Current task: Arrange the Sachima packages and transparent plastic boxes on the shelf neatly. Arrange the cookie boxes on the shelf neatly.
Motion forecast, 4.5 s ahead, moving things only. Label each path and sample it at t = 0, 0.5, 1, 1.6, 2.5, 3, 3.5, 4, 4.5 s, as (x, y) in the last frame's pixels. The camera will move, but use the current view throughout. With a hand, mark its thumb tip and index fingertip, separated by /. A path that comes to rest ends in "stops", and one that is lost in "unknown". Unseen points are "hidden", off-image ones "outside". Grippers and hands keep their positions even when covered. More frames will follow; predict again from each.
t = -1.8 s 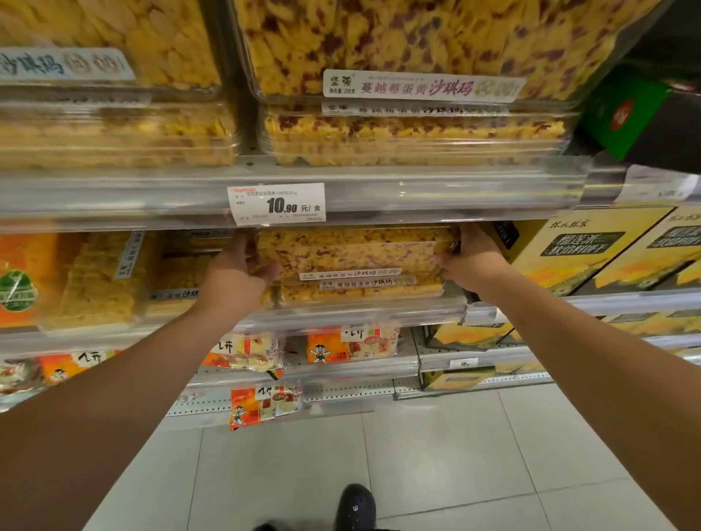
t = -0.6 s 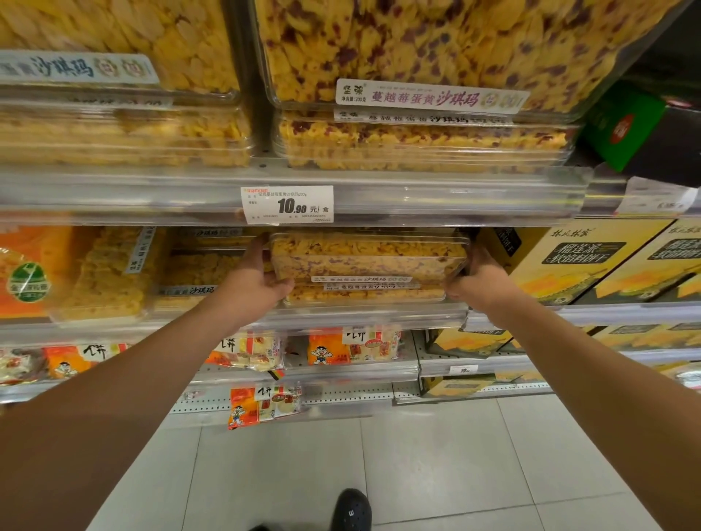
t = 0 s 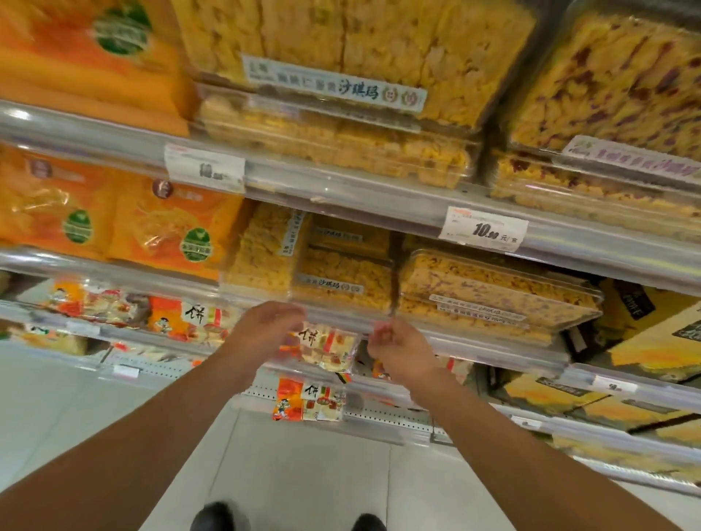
clear box of almond sachima: (266, 250) (266, 250) (296, 246) (315, 248) (319, 253) (321, 254) (308, 251) stops
left hand: (306, 316)/(305, 314) (250, 262)/(247, 289) (228, 249)/(218, 243) (238, 237)/(240, 209) (228, 244)/(229, 211) (227, 246)/(230, 213) (349, 300)/(380, 288) (535, 306)/(564, 253) outside
right hand: (372, 348)/(369, 332) (273, 308)/(272, 261) (350, 235)/(364, 248) (365, 247)/(377, 245) (384, 262)/(367, 225) (377, 270)/(366, 222) (452, 347)/(473, 290) outside outside

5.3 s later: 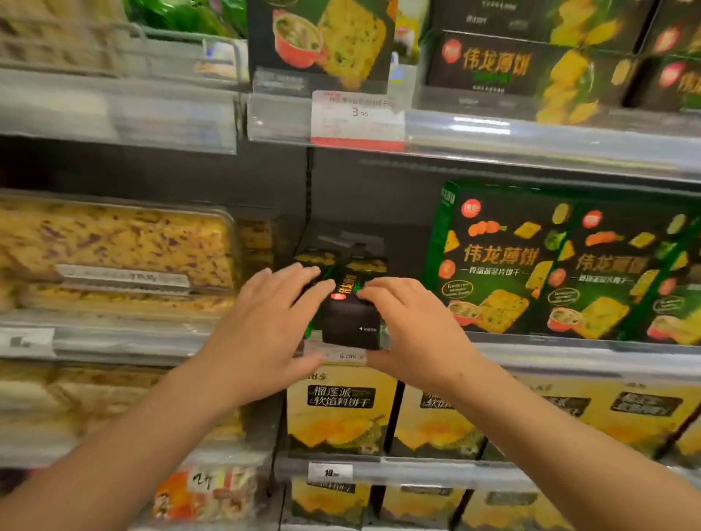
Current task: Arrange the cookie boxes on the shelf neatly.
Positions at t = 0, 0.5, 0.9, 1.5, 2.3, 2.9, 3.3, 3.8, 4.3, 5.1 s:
slim black and green cookie box: (355, 304) (370, 263) (339, 181) outside outside outside stops
slim black and green cookie box: (314, 266) (314, 266) (314, 266) (314, 266) (314, 266) (314, 266) (296, 295) (304, 258) (352, 227) outside
left hand: (324, 360)/(328, 283) (352, 312)/(349, 234) (251, 164)/(271, 112) (375, 112)/(375, 98) (392, 99)/(380, 98) (362, 106)/(368, 81) (294, 125)/(303, 86) (286, 249)/(295, 193) (332, 251)/(344, 166) (439, 105)/(421, 84)
right hand: (357, 351)/(354, 288) (388, 309)/(403, 201) (380, 229)/(375, 142) outside outside outside (287, 351)/(266, 274) (296, 301)/(295, 230) (378, 175)/(395, 106) outside

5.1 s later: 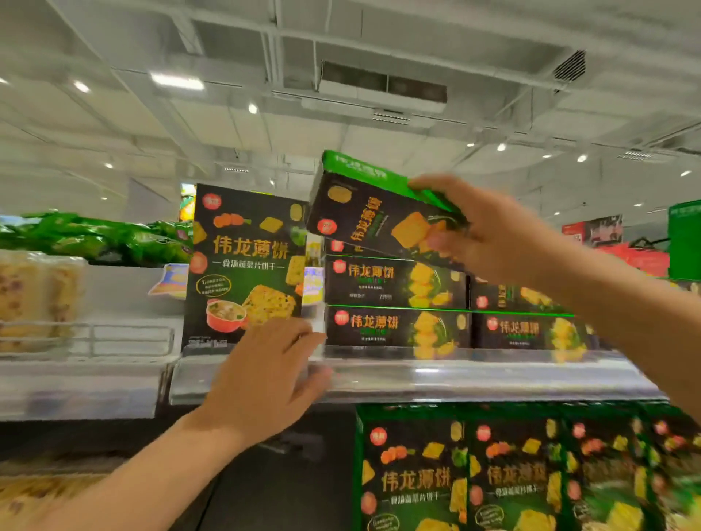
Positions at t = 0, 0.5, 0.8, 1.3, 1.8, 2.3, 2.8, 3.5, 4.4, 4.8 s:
slim black and green cookie box: (392, 217) (391, 187) (389, 196) (300, 302) stops
large black and green vegetable cracker box: (248, 268) (248, 268) (248, 268) (248, 268) (250, 270) (252, 265) (271, 215) (279, 483) (305, 487) (303, 483)
left hand: (329, 370)/(320, 344) (309, 356)/(305, 350) (309, 360)/(308, 352) (308, 360)/(307, 347) (197, 379)/(204, 346) (192, 382)/(200, 346) (184, 331)/(122, 236) outside/(196, 481) outside/(240, 491) (254, 478)/(252, 464)
right hand: (430, 242)/(411, 184) (405, 191)/(380, 164) (399, 197)/(380, 180) (388, 186)/(363, 155) (252, 228)/(257, 197) (256, 231)/(255, 192) (255, 169)/(270, 97) (277, 510)/(288, 416) (298, 456)/(293, 388) (299, 496)/(283, 428)

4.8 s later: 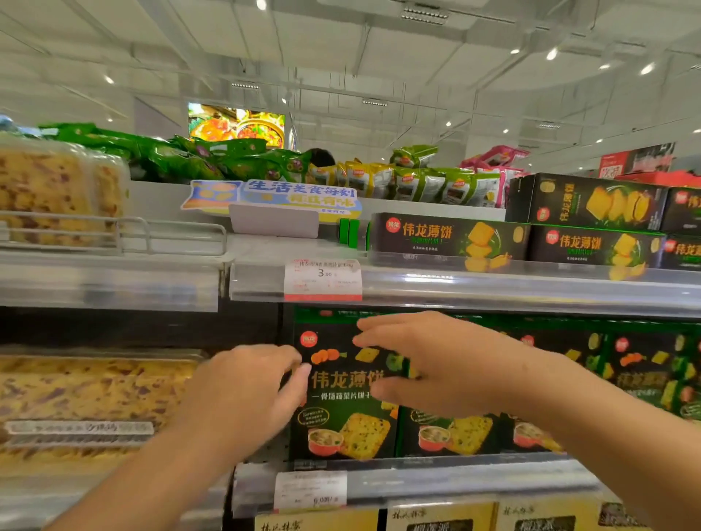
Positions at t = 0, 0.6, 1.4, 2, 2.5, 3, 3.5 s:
slim black and green cookie box: (444, 146) (444, 146) (444, 146) (444, 146) (444, 146) (444, 146) (361, 231)
slim black and green cookie box: hidden hidden (424, 219) (451, 177) (450, 196) (453, 201) (453, 201)
left hand: (319, 366)/(311, 356) (343, 239)/(340, 241) (349, 247)/(351, 245) (344, 250)/(332, 267) (345, 251)/(335, 266) (335, 229)/(331, 230) (340, 243)/(362, 229)
right hand: (365, 381)/(343, 325) (409, 205)/(403, 201) (412, 233)/(400, 222) (428, 193)/(408, 160) (423, 213)/(402, 167) (375, 264)/(359, 249) (365, 270)/(355, 254)

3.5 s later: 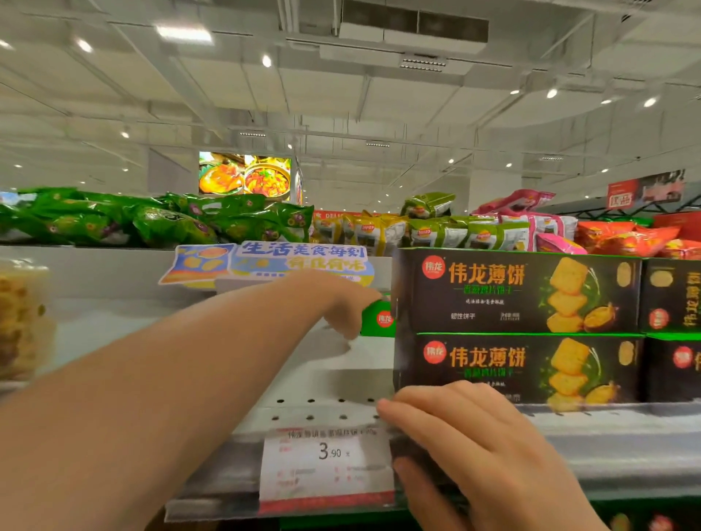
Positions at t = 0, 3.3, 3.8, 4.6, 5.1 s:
slim black and green cookie box: (378, 317) (276, 361) stops
slim black and green cookie box: hidden hidden hidden (315, 239) (271, 266)

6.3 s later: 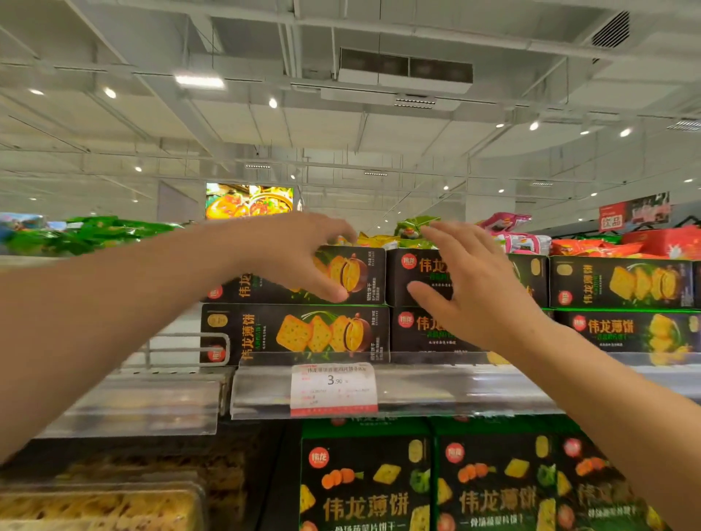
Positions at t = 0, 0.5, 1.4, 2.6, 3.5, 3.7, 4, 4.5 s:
slim black and green cookie box: (307, 276) (323, 275) (263, 259) (263, 259) hidden hidden hidden hidden
left hand: (346, 294)/(359, 240) (349, 300)/(366, 240) (476, 416)/(435, 359) outside/(695, 400) outside outside outside outside
right hand: (411, 284)/(420, 228) (398, 285)/(406, 237) (573, 405)/(546, 366) outside outside outside outside outside

